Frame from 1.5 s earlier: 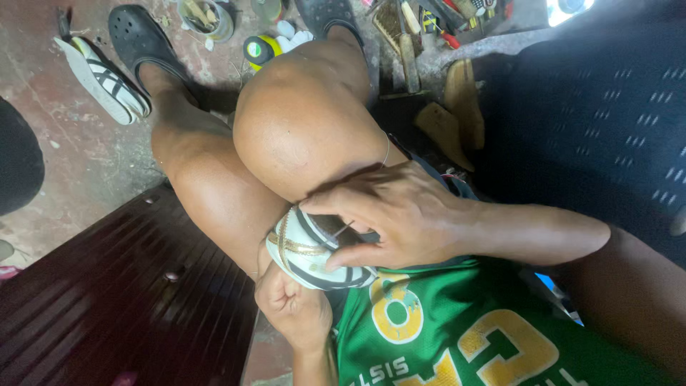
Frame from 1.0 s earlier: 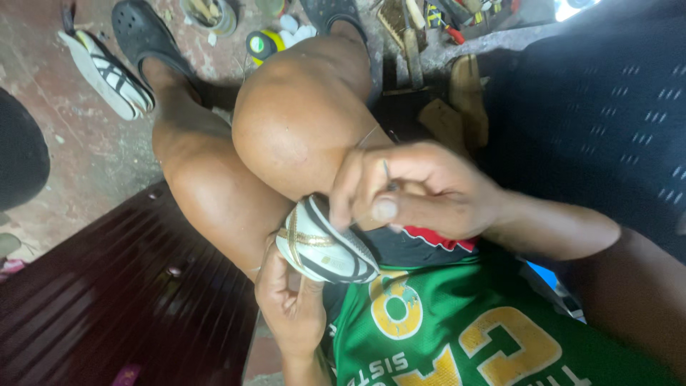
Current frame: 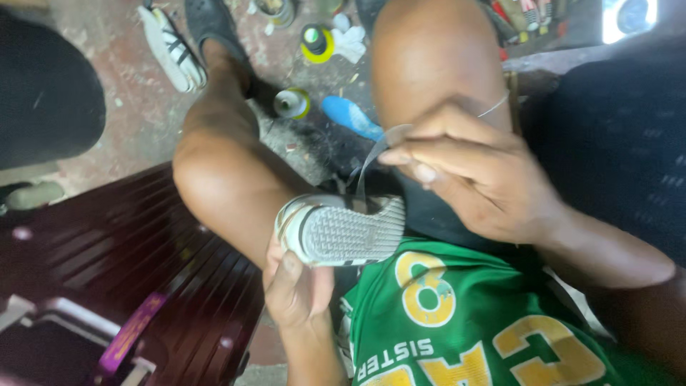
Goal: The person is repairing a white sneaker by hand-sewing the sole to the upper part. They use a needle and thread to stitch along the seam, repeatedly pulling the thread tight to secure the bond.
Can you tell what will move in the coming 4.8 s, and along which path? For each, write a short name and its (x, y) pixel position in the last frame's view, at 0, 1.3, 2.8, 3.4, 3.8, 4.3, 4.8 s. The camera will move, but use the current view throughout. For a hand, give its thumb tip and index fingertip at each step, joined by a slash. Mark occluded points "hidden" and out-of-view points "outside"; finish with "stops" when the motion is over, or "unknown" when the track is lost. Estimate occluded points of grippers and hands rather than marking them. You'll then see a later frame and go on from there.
white sneaker with gold heel cross: (338, 229) (342, 213) (372, 213) (377, 214) (363, 219) stops
white sewing thread: (375, 155) (372, 151) (372, 151) (384, 152) (383, 144) stops
left hand: (287, 259)/(304, 207) (367, 236)/(355, 208) (368, 240)/(363, 223) (355, 233)/(370, 231) (364, 230)/(381, 241) (360, 233)/(374, 238) (378, 233)/(383, 240)
right hand: (420, 180)/(393, 162) (416, 226)/(386, 211) (452, 186)/(435, 187) (439, 200)/(425, 195) (434, 213)/(400, 210) (428, 210)/(400, 208) (427, 208)/(405, 206)

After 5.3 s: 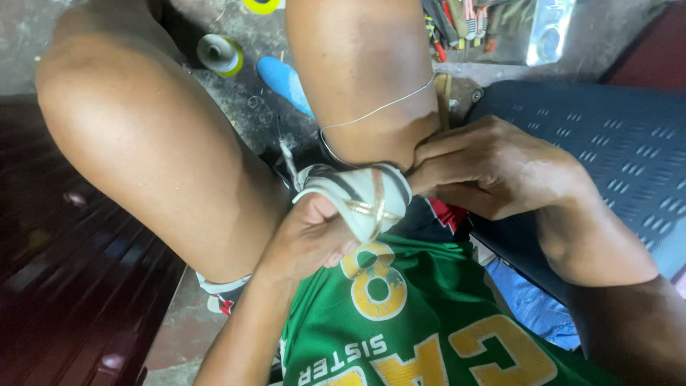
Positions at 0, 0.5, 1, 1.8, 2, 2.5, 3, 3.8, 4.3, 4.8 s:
white sneaker with gold heel cross: (356, 198) (358, 219) (360, 193) (358, 198) (356, 199) (356, 196) (355, 200) (351, 201) (349, 210) (328, 224)
white sewing thread: (375, 110) (372, 108) (375, 115) (371, 115) (371, 115) (369, 112) (368, 112) (369, 110) (383, 109) (395, 101)
left hand: (364, 212)/(373, 227) (371, 242)/(379, 246) (399, 311)/(397, 297) (356, 228)/(345, 226) (358, 237)/(350, 234) (369, 233)/(345, 234) (363, 230)/(353, 219) (347, 221)/(361, 226) (337, 227)/(357, 212) (320, 226)/(337, 230)
right hand: (434, 197)/(406, 191) (442, 212)/(412, 210) (453, 180)/(427, 183) (434, 186)/(414, 181) (431, 188)/(412, 183) (423, 191)/(408, 184) (429, 190)/(410, 187) (426, 193)/(406, 190) (423, 198)/(403, 194) (465, 135)/(457, 100)

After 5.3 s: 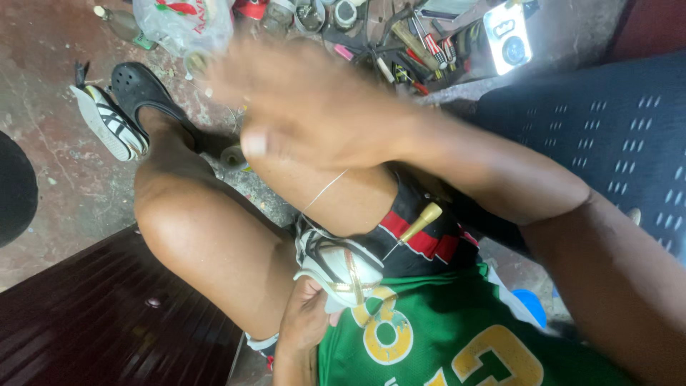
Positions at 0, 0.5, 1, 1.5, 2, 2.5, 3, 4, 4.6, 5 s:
white sneaker with gold heel cross: (338, 268) (336, 263) (335, 262) (333, 260) (334, 256) (327, 260) (319, 260) (308, 258) (317, 262) (313, 235)
brass-handled stitching awl: (419, 223) (419, 223) (377, 250) (373, 247) (373, 242) (367, 243) (358, 247) (343, 243) (359, 230) (368, 198)
left hand: (342, 277)/(346, 297) (336, 286)/(344, 273) (348, 284)/(353, 273) (329, 279)/(344, 281) (331, 279)/(343, 272) (332, 275)/(341, 273) (330, 274)/(332, 275) (314, 282)/(318, 281) (314, 283)/(321, 286) (338, 279)/(331, 268)
right hand: (256, 126)/(202, 64) (384, 212)/(361, 191) (390, 247)/(380, 242) (389, 245)/(378, 239) (388, 242)/(376, 237) (386, 248)/(371, 239) (393, 251)/(361, 240) (378, 255)/(352, 238) (366, 250)/(354, 220) (328, 294)/(325, 275)

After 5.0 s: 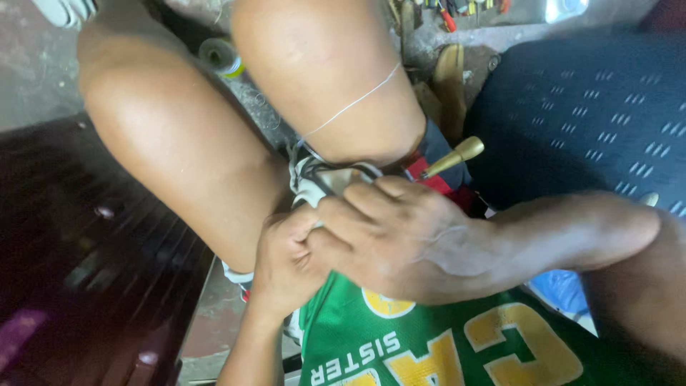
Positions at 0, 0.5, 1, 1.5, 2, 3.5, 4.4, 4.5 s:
white sneaker with gold heel cross: (327, 184) (333, 193) (319, 199) (331, 184) (334, 183) (313, 203) (310, 214) (303, 217)
brass-handled stitching awl: (452, 159) (452, 159) (452, 159) hidden hidden (375, 185) (445, 76) (450, 74)
white sewing thread: (352, 104) (352, 104) (352, 104) (370, 95) (374, 92) (344, 93) (392, 174) (398, 172)
left hand: (345, 240)/(339, 225) (343, 236)/(335, 217) (348, 236)/(342, 217) (357, 214)/(355, 198) (340, 232)/(347, 232) (321, 218)/(321, 188) (298, 239)/(299, 211) (266, 249)/(266, 226)
right hand: (342, 259)/(343, 237) (375, 246)/(393, 228) (377, 223)/(413, 212) (381, 217)/(425, 204) (378, 223)/(414, 206) (402, 199)/(375, 178) (417, 168)/(456, 138) (426, 161)/(462, 129)

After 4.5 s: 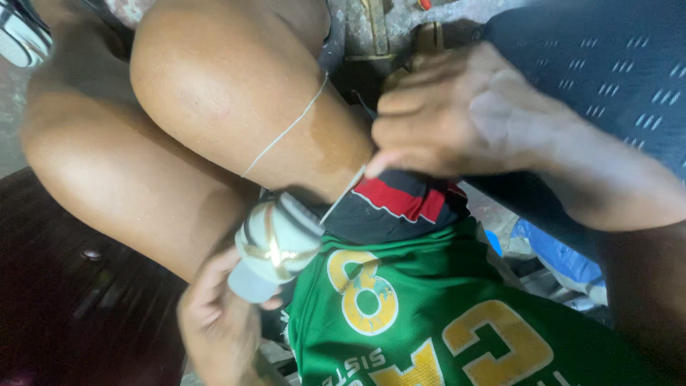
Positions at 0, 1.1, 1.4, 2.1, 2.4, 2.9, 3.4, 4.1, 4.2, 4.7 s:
white sneaker with gold heel cross: (277, 240) (269, 215) (269, 215) (269, 215) (269, 215) (269, 215) (269, 215) (277, 248) (276, 255) (270, 235)
brass-handled stitching awl: (361, 101) hidden hidden (322, 257) hidden hidden hidden (347, 234) (337, 245) (330, 212)
white sewing thread: (343, 195) (332, 214) (333, 210) (257, 260) (322, 253) (323, 185) (308, 185) (322, 240) (317, 236) (317, 210)
left hand: (244, 278)/(242, 254) (320, 225)/(311, 219) (329, 212)/(318, 214) (226, 268)/(195, 260) (288, 267)/(282, 228) (343, 263)/(258, 208) (336, 258)/(226, 199) (315, 255)/(254, 216) (309, 257)/(259, 224) (216, 284)/(188, 275)
right hand: (370, 180)/(400, 143) (359, 224)/(369, 185) (352, 223)/(370, 183) (314, 250)/(313, 239) (357, 264)/(365, 263) (357, 133)/(353, 129) (376, 217)/(324, 192) (343, 267)/(284, 210) (329, 278)/(267, 220) (321, 242)/(265, 203)

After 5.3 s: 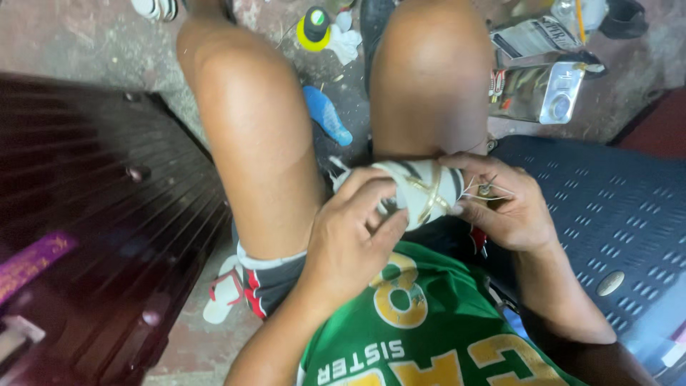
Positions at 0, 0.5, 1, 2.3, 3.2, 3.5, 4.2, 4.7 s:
white sneaker with gold heel cross: (413, 191) (387, 206) (377, 202) (376, 201) (370, 196) (369, 194) (368, 197) (355, 222)
brass-handled stitching awl: (485, 190) (450, 202) (433, 203) (432, 206) (419, 198) (419, 197) (413, 197) (500, 173)
white sewing thread: (477, 191) (446, 205) (424, 191) (281, 184) (295, 185) (294, 185) (306, 183) (424, 211)
left hand: (399, 215)/(395, 191) (382, 228)/(387, 206) (327, 217)/(325, 234) (358, 218)/(342, 236) (334, 215)/(341, 198) (333, 213)/(347, 208) (352, 226)/(341, 193) (352, 225)/(331, 233)
right hand: (452, 206)/(447, 165) (421, 226)/(410, 177) (392, 233)/(389, 179) (396, 237)/(393, 160) (387, 221)/(403, 162) (391, 218)/(403, 166) (387, 227)/(396, 170) (484, 196)/(484, 211)

